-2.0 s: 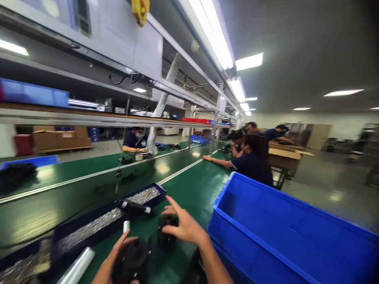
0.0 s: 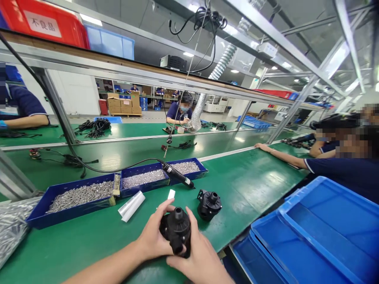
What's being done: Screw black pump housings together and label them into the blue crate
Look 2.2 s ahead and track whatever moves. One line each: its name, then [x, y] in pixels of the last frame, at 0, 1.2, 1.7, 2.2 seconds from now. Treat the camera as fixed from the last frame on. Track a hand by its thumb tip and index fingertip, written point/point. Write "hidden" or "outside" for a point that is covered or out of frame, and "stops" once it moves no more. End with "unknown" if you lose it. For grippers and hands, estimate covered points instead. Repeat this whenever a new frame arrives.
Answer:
black pump housing: [176, 230] [173, 194] stops
black pump housing: [209, 205] [197, 229] [181, 233] [182, 233]
small white label: [171, 194] [209, 192] [192, 249] [185, 252]
left hand: [184, 251]/[173, 201] [185, 258]/[194, 237] [183, 244]/[186, 222] [182, 242]/[187, 225]
right hand: [180, 264]/[188, 211] [191, 238]/[207, 197] [196, 235]/[203, 254] [189, 240]/[197, 257]

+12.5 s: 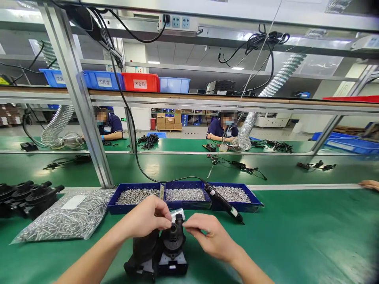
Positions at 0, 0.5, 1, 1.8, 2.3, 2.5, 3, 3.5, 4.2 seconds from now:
small silver screw: [183, 226] [185, 236] hidden hidden hidden hidden hidden hidden hidden
left hand: [170, 226]/[170, 227] [156, 229]/[163, 230] [156, 235]/[170, 215] [147, 204]/[148, 198] [153, 199]/[149, 199] [151, 203]/[150, 197] [161, 193]/[154, 195] [183, 224]/[177, 216] [189, 229]/[187, 219]
right hand: [188, 229]/[181, 230] [187, 240]/[181, 236] [186, 250]/[179, 234] [182, 246]/[180, 234] [183, 240]/[181, 233] [182, 240]/[180, 235] [184, 238]/[181, 234] [187, 229]/[183, 221] [189, 220]/[188, 225]

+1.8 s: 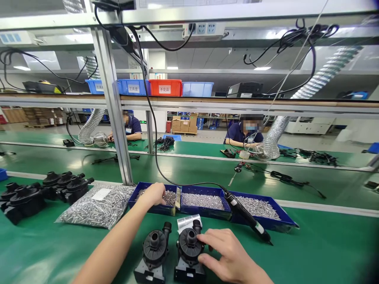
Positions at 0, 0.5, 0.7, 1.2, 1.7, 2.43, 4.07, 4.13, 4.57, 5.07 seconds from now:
small silver screw: hidden hidden hidden hidden [200, 226] [206, 228] hidden hidden hidden [202, 237]
left hand: [163, 204]/[164, 198] [169, 200]/[165, 200] [167, 204]/[165, 198] [177, 195]/[170, 196] [204, 231]/[196, 222] [210, 238]/[207, 226] [187, 222]/[196, 211] [188, 223]/[197, 212] [190, 229]/[200, 218] [204, 241]/[213, 219]
right hand: [201, 254]/[198, 240] [201, 248]/[199, 240] [200, 247]/[198, 242] [202, 246]/[199, 241] [206, 237]/[203, 228] [209, 228]/[207, 233] unknown

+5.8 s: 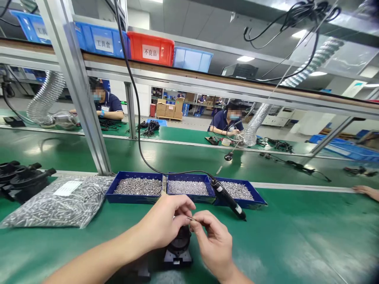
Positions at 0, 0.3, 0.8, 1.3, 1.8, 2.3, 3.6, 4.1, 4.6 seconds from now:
small silver screw: hidden hidden hidden [170, 234] [166, 228] [153, 244] hidden hidden hidden
left hand: [190, 221]/[197, 213] [190, 222]/[198, 209] [167, 216]/[177, 199] [165, 233]/[180, 209] [149, 220]/[164, 198] [115, 231]/[143, 215] [145, 196]/[144, 190] [143, 195]/[143, 193] [153, 187]/[144, 188]
right hand: [193, 220]/[192, 225] [194, 223]/[192, 225] [190, 250]/[181, 253] [177, 235]/[175, 230] [174, 231]/[168, 230] [162, 240]/[156, 244] unknown

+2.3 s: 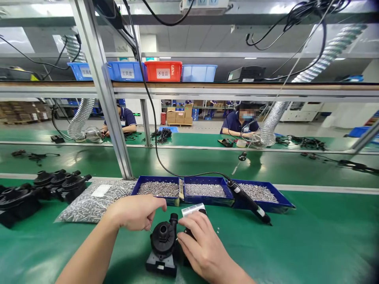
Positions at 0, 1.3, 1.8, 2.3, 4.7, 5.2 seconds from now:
small silver screw: hidden hidden hidden hidden [157, 221] [159, 237]
left hand: [144, 225]/[165, 213] [165, 198]/[163, 192] [162, 197]/[162, 195] [172, 189]/[164, 190] [162, 220]/[158, 215] [167, 243]/[156, 232]

